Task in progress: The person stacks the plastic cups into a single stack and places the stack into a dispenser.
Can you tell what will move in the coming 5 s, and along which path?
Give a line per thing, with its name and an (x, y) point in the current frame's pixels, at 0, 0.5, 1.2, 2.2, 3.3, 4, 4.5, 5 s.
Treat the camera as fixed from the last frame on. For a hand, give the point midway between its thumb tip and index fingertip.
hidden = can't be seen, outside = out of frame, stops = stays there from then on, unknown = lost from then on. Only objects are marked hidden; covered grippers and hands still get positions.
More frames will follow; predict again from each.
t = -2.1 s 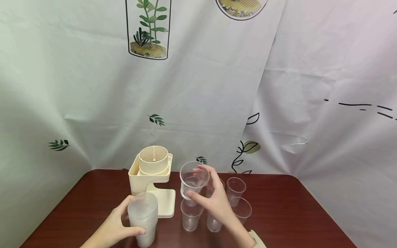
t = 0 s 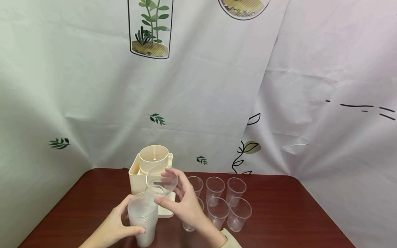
clear plastic cup: (159, 185) (150, 190) (146, 195) (144, 201) (143, 206) stops
right hand: (156, 186) (147, 190) (143, 196) (141, 201) (143, 200) (143, 202) (143, 201) (148, 203)

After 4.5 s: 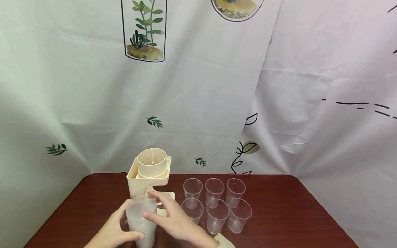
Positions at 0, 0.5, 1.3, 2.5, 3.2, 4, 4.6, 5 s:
right hand: (142, 205) (147, 206) (170, 213) (218, 201) (232, 201) (242, 210) (239, 216) (237, 215)

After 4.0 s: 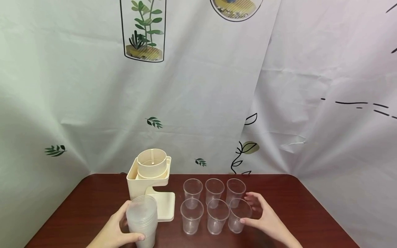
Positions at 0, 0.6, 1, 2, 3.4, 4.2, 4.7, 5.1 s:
clear plastic cup: (239, 216) (239, 216) (239, 216) (239, 216) (248, 204) (244, 199) (232, 195) (218, 194)
right hand: (242, 210) (239, 215) (237, 215) (234, 215) (243, 202) (239, 194) (227, 191) (213, 193)

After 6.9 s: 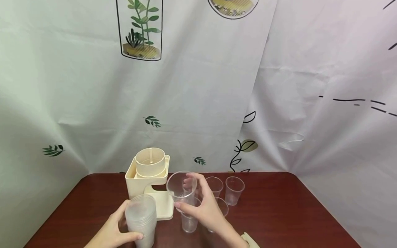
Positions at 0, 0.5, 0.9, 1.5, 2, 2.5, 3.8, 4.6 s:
clear plastic cup: (183, 191) (173, 190) (168, 187) (159, 187) (153, 190) (147, 195) (143, 203) (140, 207)
right hand: (177, 191) (168, 191) (164, 189) (154, 188) (148, 192) (142, 196) (141, 204) (139, 205)

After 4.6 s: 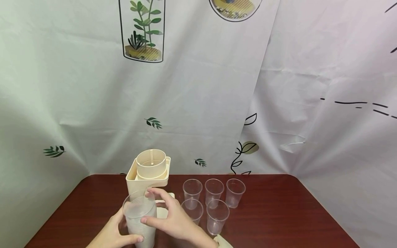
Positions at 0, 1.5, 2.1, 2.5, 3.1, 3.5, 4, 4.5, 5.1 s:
right hand: (140, 207) (143, 209) (144, 208) (155, 206) (178, 202) (194, 199) (213, 195) (227, 193) (240, 189)

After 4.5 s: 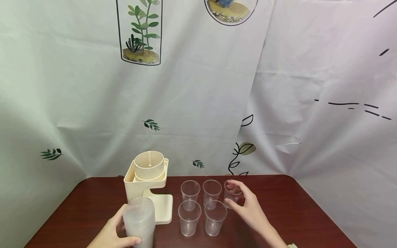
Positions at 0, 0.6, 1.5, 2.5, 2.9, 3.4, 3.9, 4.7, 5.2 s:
right hand: (224, 193) (237, 189) (235, 190) (228, 193) (229, 193) (232, 193) (236, 189) (235, 184) (230, 183)

